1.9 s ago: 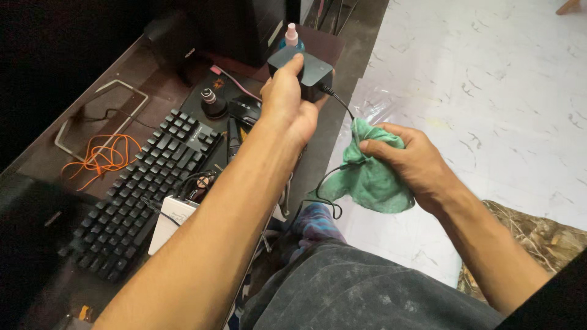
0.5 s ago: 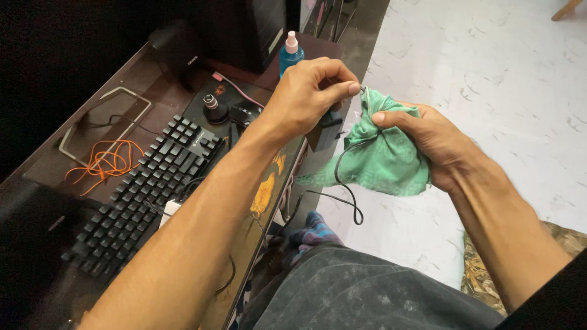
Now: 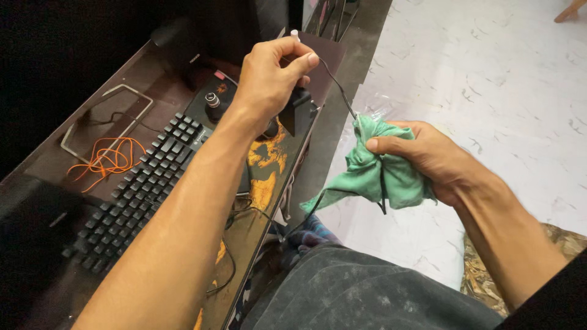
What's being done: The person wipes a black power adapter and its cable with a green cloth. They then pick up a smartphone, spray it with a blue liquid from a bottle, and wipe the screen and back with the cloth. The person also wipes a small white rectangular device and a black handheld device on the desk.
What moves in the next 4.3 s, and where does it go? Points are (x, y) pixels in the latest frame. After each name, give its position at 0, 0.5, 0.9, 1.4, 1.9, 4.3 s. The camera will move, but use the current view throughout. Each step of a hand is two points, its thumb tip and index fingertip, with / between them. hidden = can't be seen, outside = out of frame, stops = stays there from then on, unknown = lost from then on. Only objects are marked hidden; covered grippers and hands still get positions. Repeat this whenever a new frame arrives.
green cloth: (383, 167) (404, 133) (395, 146) (405, 133) (410, 133) (308, 96)
black power adapter with cable: (299, 110) (316, 153) (297, 133) (312, 153) (296, 145) (194, 131)
left hand: (316, 57)/(313, 63) (356, 88)/(358, 97) (358, 70)/(346, 82) (385, 75)/(371, 101) (390, 69)/(380, 79) outside
right hand: (371, 143)/(368, 150) (396, 105)/(391, 109) (382, 130)/(378, 135) (402, 110)/(394, 112) (404, 110)/(395, 115) (292, 61)/(281, 60)

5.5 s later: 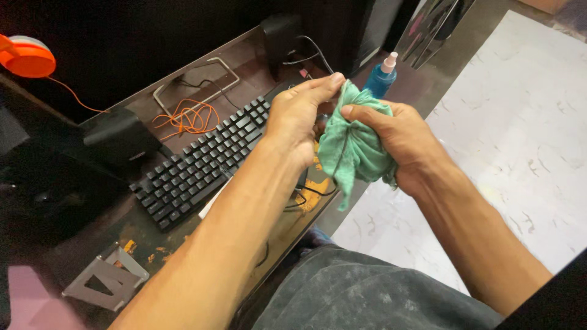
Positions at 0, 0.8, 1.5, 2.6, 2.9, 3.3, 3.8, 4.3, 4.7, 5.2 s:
green cloth: (356, 142) (371, 164) (363, 180) (362, 179) (371, 161) (381, 167) (438, 214) (413, 166) (370, 184) (342, 198)
black power adapter with cable: (292, 84) (305, 102) (320, 107) (319, 105) (307, 101) (307, 103) (345, 99) (316, 97) (315, 99) (329, 102)
left hand: (337, 77)/(342, 80) (353, 104)/(357, 109) (329, 83)/(335, 94) (323, 81)/(328, 86) (349, 99)/(356, 102) (370, 110)/(373, 110) (357, 82)/(357, 84) (387, 104)/(383, 105) (382, 104)/(378, 105) (331, 76)/(329, 78)
right hand: (348, 110)/(340, 116) (361, 135)/(350, 140) (353, 152)/(344, 156) (347, 149)/(339, 157) (367, 128)/(353, 131) (376, 132)/(363, 134) (444, 190)/(440, 193) (455, 122)/(415, 137) (378, 143)/(362, 144) (340, 162)/(326, 163)

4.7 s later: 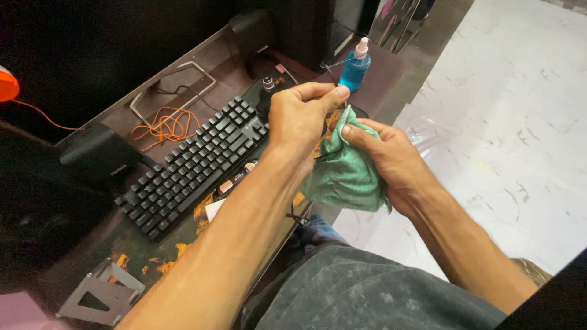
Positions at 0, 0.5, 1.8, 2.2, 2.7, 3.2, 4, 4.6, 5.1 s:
green cloth: (344, 170) (319, 187) (313, 177) (315, 161) (310, 180) (297, 147) (282, 136) (295, 159) (395, 210)
black power adapter with cable: (279, 92) (294, 93) (289, 99) (294, 89) (277, 93) (274, 103) (255, 80) (277, 89) (282, 95)
left hand: (346, 89)/(343, 91) (294, 66)/(292, 68) (298, 83)/(297, 85) (312, 90)/(312, 92) (275, 91)/(278, 94) (284, 70)/(287, 69) (262, 40)/(262, 41) (291, 95)/(294, 90) (283, 92)/(288, 91)
right hand: (346, 129)/(332, 131) (312, 151)/(300, 154) (307, 132)/(294, 142) (316, 112)/(303, 123) (301, 140)/(291, 146) (289, 102)/(276, 108) (264, 98)/(252, 94) (294, 111)/(288, 120) (378, 164)/(398, 157)

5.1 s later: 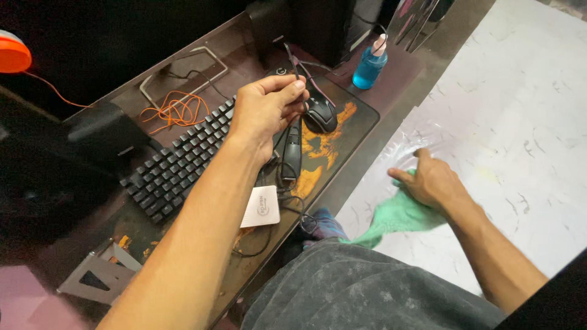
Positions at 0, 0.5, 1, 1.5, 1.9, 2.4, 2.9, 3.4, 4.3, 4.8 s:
green cloth: (402, 211) (350, 162) (294, 167) (301, 157) (299, 153) (306, 155) (385, 151) (348, 193) (321, 152) (259, 152)
black power adapter with cable: (298, 87) (298, 88) (291, 89) (289, 98) (279, 102) (281, 101) (285, 101) (285, 101) (296, 87) (283, 94)
left hand: (302, 83)/(305, 83) (313, 92)/(311, 93) (305, 97)/(303, 95) (277, 116)/(279, 110) (264, 178)/(257, 163) (268, 183)/(262, 184) (267, 180)/(262, 180) (293, 144)/(296, 137) (307, 92)/(312, 91) (251, 87)/(254, 84)
right hand: (389, 164)/(408, 159) (361, 136)/(349, 139) (288, 141)/(283, 137) (310, 125)/(298, 133) (313, 122)/(302, 127) (311, 125)/(316, 130) (396, 120)/(387, 129) (354, 170)/(343, 177) (346, 118)/(319, 125) (261, 120)/(253, 123)

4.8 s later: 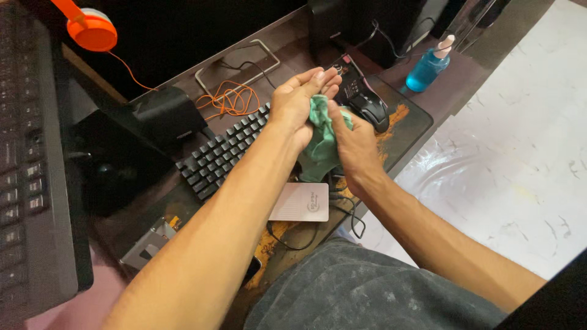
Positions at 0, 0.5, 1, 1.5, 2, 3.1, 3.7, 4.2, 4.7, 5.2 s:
green cloth: (322, 139) (311, 151) (313, 161) (322, 164) (315, 160) (431, 152) (392, 200) (326, 182) (315, 189) (324, 193)
black power adapter with cable: (348, 84) (339, 91) stops
left hand: (321, 74)/(322, 71) (302, 77)/(305, 75) (281, 66)/(284, 66) (316, 126)/(317, 131) (301, 114)/(307, 117) (304, 112)/(309, 116) (311, 151)/(309, 155) (311, 153)/(308, 154) (306, 158)/(302, 157) (301, 191)/(292, 174)
right hand: (332, 107)/(319, 110) (308, 128)/(304, 129) (309, 150)/(316, 145) (310, 157)/(315, 152) (311, 160)/(315, 155) (442, 147)/(438, 144) (412, 172)/(400, 173) (322, 159)/(326, 152) (305, 175)/(310, 165) (310, 181)/(311, 174)

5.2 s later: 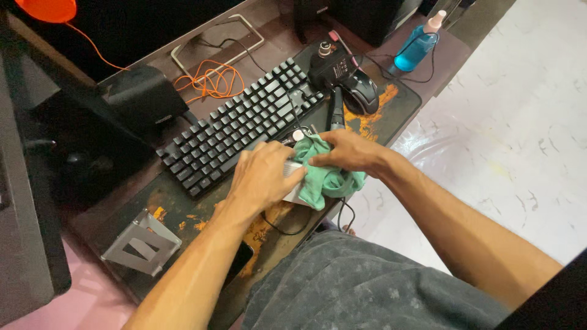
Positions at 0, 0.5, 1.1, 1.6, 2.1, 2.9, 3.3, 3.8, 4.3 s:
green cloth: (326, 174) (325, 181) (322, 178) (323, 175) (325, 123) (389, 139) (432, 154) (447, 147) (489, 136)
black power adapter with cable: (333, 68) (333, 71) (334, 70) (335, 69) (333, 63) (357, 55) (375, 48) (382, 52) (388, 52)
left hand: (305, 173)/(293, 156) (306, 194)/(295, 169) (304, 192)/(293, 175) (298, 190)/(291, 173) (312, 193)/(291, 165) (379, 76)/(380, 82) (400, 62)/(398, 71) (435, 73)/(433, 91) (485, 91)/(469, 97)
right hand: (312, 163)/(311, 155) (309, 168)/(317, 160) (306, 168)/(308, 158) (306, 162)/(314, 153) (309, 108)/(314, 103) (395, 97)/(370, 110) (462, 94)/(431, 113) (451, 114)/(435, 111) (491, 92)/(475, 113)

